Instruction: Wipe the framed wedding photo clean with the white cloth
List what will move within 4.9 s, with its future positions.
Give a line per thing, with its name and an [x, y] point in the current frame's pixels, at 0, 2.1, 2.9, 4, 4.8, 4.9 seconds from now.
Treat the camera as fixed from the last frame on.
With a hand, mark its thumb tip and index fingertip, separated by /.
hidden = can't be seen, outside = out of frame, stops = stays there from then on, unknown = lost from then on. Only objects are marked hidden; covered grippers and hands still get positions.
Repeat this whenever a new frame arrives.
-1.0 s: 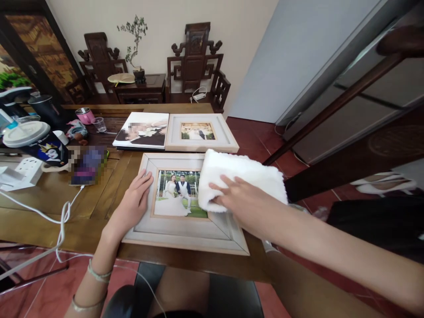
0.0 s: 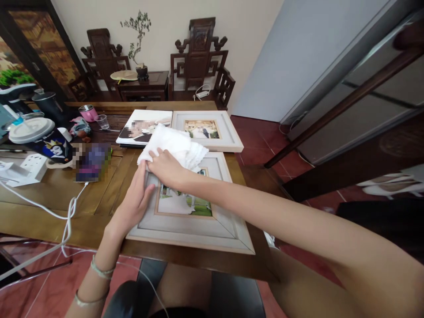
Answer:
fluffy white cloth: [172, 148] [240, 212] [219, 219] [232, 208] [233, 212] [225, 218]
left hand: [153, 185]/[146, 160] [152, 185]/[159, 178] [155, 186]/[159, 178] [150, 187]/[163, 176] [157, 185]/[161, 172] [157, 185]/[161, 173]
right hand: [156, 167]/[151, 166] [229, 259]/[210, 257] [201, 256]/[202, 269] [236, 254]/[198, 235] [234, 263]/[200, 237] [232, 273]/[192, 241]

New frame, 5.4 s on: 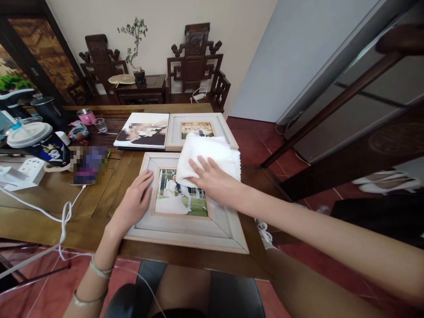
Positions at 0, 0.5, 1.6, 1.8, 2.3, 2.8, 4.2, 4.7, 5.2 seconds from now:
fluffy white cloth: [209, 159] [209, 207] [202, 173] [197, 155] [199, 219] [188, 161] [175, 192] [203, 201] [238, 213]
left hand: [152, 187]/[157, 175] [153, 187]/[158, 175] [152, 188]/[158, 175] [152, 188]/[158, 175] [151, 187]/[157, 175] [150, 187]/[156, 176] [144, 184]/[148, 166] [150, 186]/[155, 174] [148, 186]/[157, 174]
right hand: [210, 184]/[186, 178] [217, 247]/[175, 227] [201, 200]/[175, 190] [200, 183]/[176, 172] [208, 264]/[166, 245] [180, 186]/[162, 175] [173, 223]/[152, 223] unknown

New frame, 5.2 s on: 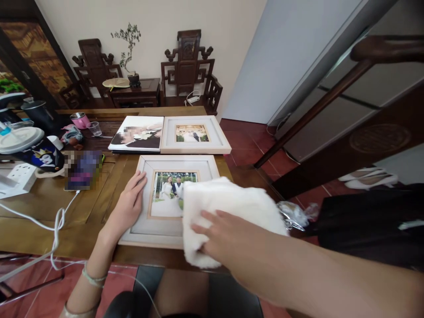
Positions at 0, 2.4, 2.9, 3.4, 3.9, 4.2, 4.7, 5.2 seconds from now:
fluffy white cloth: [232, 215] [228, 210] [217, 166] [231, 221] [214, 177] [221, 220] [205, 162] [206, 206]
right hand: [200, 253]/[187, 236] [239, 268]/[199, 239] [224, 182]/[196, 178] [233, 259]/[203, 255] [212, 198]/[190, 193] [224, 277]/[186, 248] [205, 182]/[182, 178] [209, 247]/[174, 230]

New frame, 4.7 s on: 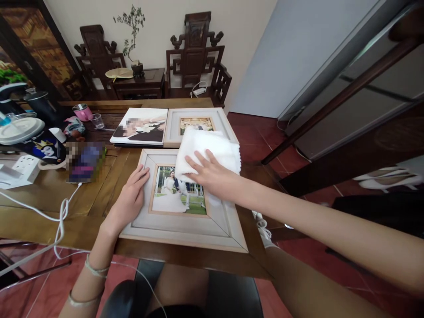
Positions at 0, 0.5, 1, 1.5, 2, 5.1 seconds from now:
fluffy white cloth: [209, 156] [208, 203] [203, 177] [191, 175] [192, 197] hidden
right hand: [208, 177]/[184, 173] [210, 245]/[174, 227] [204, 209]/[173, 197] [188, 200]/[161, 192] [193, 229]/[161, 221] unknown

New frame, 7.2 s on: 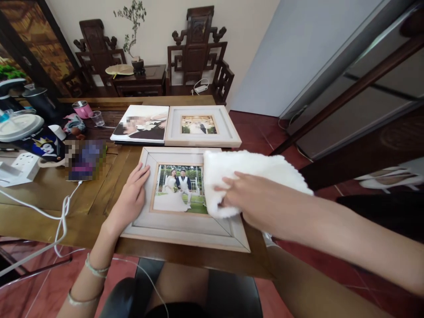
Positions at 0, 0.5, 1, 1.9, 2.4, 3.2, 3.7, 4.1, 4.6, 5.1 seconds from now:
fluffy white cloth: hidden [232, 158] [254, 222] [168, 145] [173, 147] [175, 173] [201, 211] [189, 214] [258, 188] [215, 155]
left hand: [142, 184]/[154, 170] [144, 185]/[155, 171] [144, 184]/[155, 171] [142, 185]/[152, 172] [145, 180]/[144, 158] [131, 180]/[142, 160] [149, 180]/[153, 169] [148, 181]/[153, 168] [151, 185]/[156, 173] unknown

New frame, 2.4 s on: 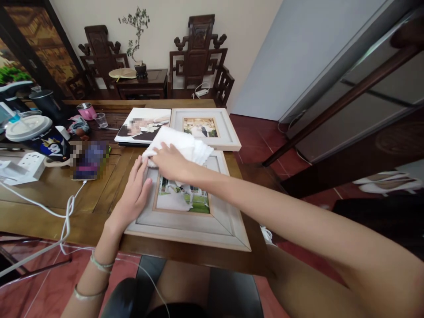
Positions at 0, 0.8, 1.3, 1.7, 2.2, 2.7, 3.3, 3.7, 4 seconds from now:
fluffy white cloth: [178, 148] [179, 173] [204, 209] [193, 213] [260, 187] [218, 156] [222, 196] [220, 159] [229, 212]
left hand: [150, 179]/[149, 158] [139, 178]/[148, 160] [154, 179]/[158, 169] [153, 180]/[158, 168] [156, 184]/[161, 172] unknown
right hand: [161, 165]/[155, 164] [159, 202]/[152, 198] [198, 269]/[191, 260] [168, 261]/[165, 259] [267, 197]/[238, 203] [219, 176]/[198, 170] [225, 232]/[190, 212] [214, 177]/[198, 172] [227, 258]/[194, 232]

